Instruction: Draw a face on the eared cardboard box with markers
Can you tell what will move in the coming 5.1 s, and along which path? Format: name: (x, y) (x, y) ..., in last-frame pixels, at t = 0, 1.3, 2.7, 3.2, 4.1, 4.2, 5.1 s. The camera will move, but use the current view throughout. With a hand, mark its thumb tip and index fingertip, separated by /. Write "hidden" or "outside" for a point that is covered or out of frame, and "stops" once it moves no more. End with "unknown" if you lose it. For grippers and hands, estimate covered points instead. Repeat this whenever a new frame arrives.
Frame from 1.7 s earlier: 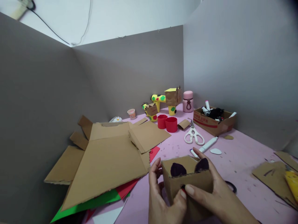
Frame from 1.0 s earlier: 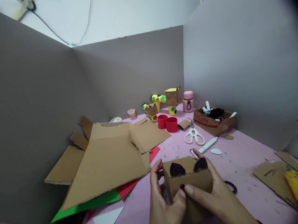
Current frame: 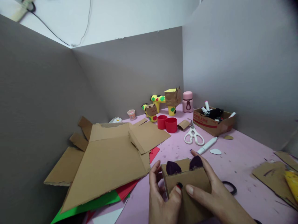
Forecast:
cardboard box with dark ears: (186, 187) (184, 188) (181, 190) (184, 188) (180, 189) stops
small black paper circle: (180, 185) (169, 177) (185, 186) (190, 181) (186, 187) stops
left hand: (175, 181)/(160, 163) (164, 172)/(157, 161) (177, 181)/(158, 165) (180, 190)/(158, 166) (181, 184)/(157, 166) (180, 184)/(157, 164) (176, 184)/(156, 165)
right hand: (186, 178)/(193, 154) (194, 167)/(194, 151) (188, 179)/(195, 153) (191, 171)/(196, 149) (188, 179)/(193, 153) stops

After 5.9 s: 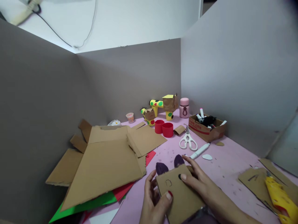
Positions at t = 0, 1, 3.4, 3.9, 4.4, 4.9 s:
cardboard box with dark ears: (179, 194) (168, 171) (163, 167) stops
black marker with red tip: hidden hidden hidden (227, 112) (195, 133) (193, 129)
small black paper circle: (180, 177) (169, 163) (165, 161) stops
left hand: (164, 187)/(153, 171) (156, 170)/(152, 165) unknown
right hand: (181, 169)/(182, 157) (187, 160)/(184, 156) (222, 137)/(218, 134) (231, 101)/(228, 105) (208, 122)/(205, 128) (191, 126)/(190, 128)

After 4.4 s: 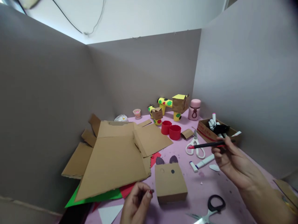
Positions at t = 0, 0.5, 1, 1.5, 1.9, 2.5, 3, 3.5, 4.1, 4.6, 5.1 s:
cardboard box with dark ears: (170, 182) (170, 182) (170, 182) (171, 178) (170, 178) (171, 179) (170, 178) (170, 178) (171, 180) (173, 198) outside
black marker with red tip: (207, 145) (207, 142) (186, 152) (182, 157) (181, 157) (181, 157) (184, 154) (202, 165) (186, 165) (186, 178) hidden
left hand: (151, 189)/(151, 195) (152, 171)/(150, 174) (161, 170)/(160, 169) (158, 169)/(161, 168) (154, 163)/(156, 162) (161, 168)/(156, 157) (161, 166)/(155, 159) (161, 164)/(155, 157) (164, 168)/(161, 162) (164, 181)/(157, 170) unknown
right hand: (224, 135)/(220, 141) (205, 139)/(203, 140) (180, 150)/(178, 153) (175, 162)/(173, 161) (176, 163)/(173, 163) (176, 162)/(173, 159) (177, 164)/(177, 157) (196, 168)/(194, 168) (177, 201)/(182, 166) outside/(185, 181) unknown

